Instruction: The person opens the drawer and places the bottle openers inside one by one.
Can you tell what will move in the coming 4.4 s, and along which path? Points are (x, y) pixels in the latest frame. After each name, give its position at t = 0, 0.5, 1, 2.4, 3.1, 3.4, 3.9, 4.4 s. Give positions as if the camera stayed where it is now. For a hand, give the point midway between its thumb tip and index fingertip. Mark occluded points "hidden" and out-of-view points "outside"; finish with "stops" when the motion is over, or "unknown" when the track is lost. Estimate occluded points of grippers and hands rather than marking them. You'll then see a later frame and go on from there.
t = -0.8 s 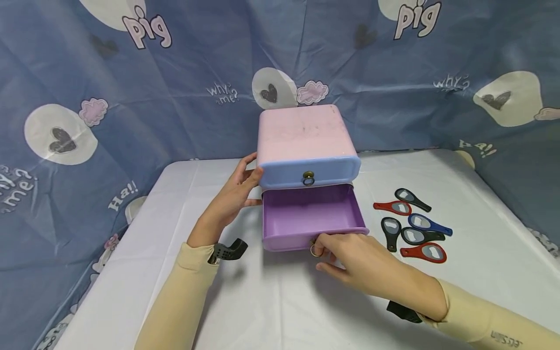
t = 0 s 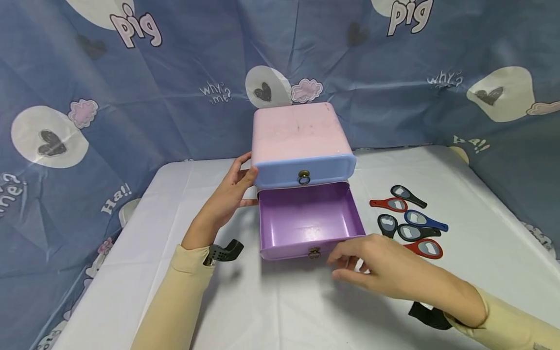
blue bottle opener: (423, 221) (423, 221) (423, 221) (423, 220) (423, 219) (426, 220) (421, 195) (379, 183)
right hand: (325, 272) (392, 207) (413, 197) (415, 219) (413, 218) (419, 217) (418, 190) (376, 176)

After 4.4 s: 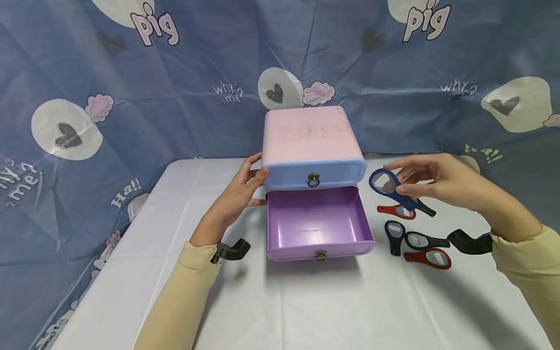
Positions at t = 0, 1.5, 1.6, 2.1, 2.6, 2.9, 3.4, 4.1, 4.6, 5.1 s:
blue bottle opener: (391, 188) (312, 214) (309, 215) (300, 233) (295, 235) (297, 240) stops
right hand: (386, 181) (303, 207) (298, 209) (287, 226) (286, 227) (291, 226) (341, 192) (415, 171) (420, 187) (418, 199)

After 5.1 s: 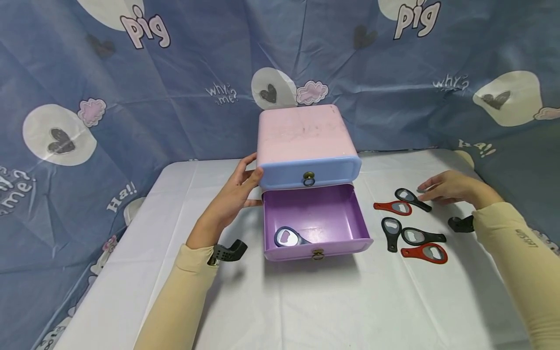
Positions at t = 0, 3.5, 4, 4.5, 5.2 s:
black bottle opener: (411, 199) hidden (416, 180) (413, 175) (395, 175)

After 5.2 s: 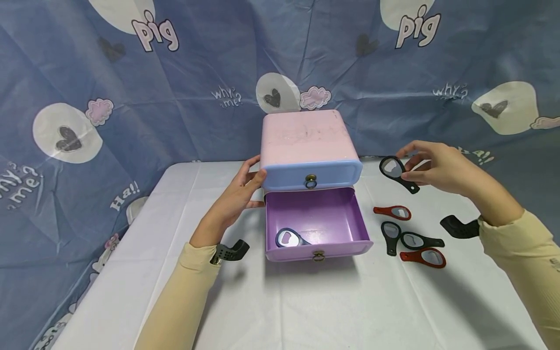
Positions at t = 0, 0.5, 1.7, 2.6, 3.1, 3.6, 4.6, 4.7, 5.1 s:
black bottle opener: (398, 173) (385, 175) (380, 188) (335, 206) (315, 220) (309, 227) (310, 234) stops
right hand: (393, 168) (379, 171) (372, 183) (326, 201) (305, 214) (299, 221) (311, 216) (314, 213) (337, 202)

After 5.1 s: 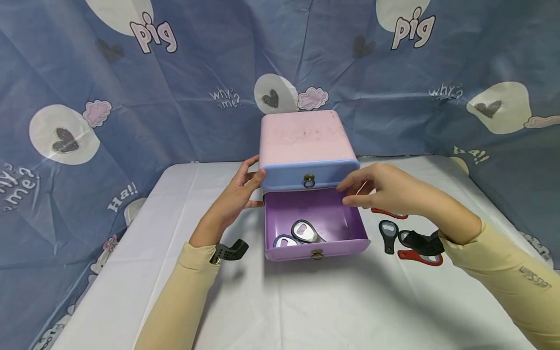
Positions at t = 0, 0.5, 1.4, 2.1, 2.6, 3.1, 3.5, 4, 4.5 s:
right hand: (336, 200) (362, 186) (387, 185) (394, 203) (394, 212) (394, 214) (394, 214) (393, 212) (398, 205)

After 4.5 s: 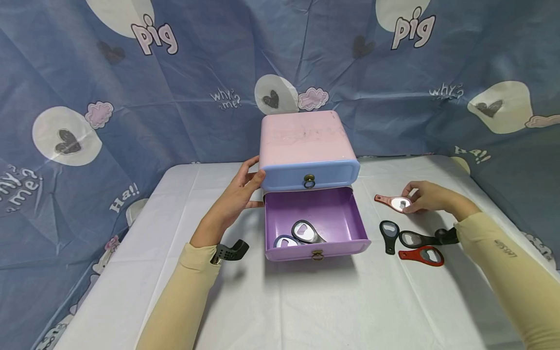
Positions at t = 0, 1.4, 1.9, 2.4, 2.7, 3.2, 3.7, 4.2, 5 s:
red bottle opener: (395, 202) (399, 190) (397, 191) (390, 192) (385, 194) (372, 196) (355, 203) (343, 206) (333, 214)
right hand: (398, 205) (406, 190) (407, 191) (399, 191) (396, 192) (380, 195) (359, 201) (346, 203) (336, 208)

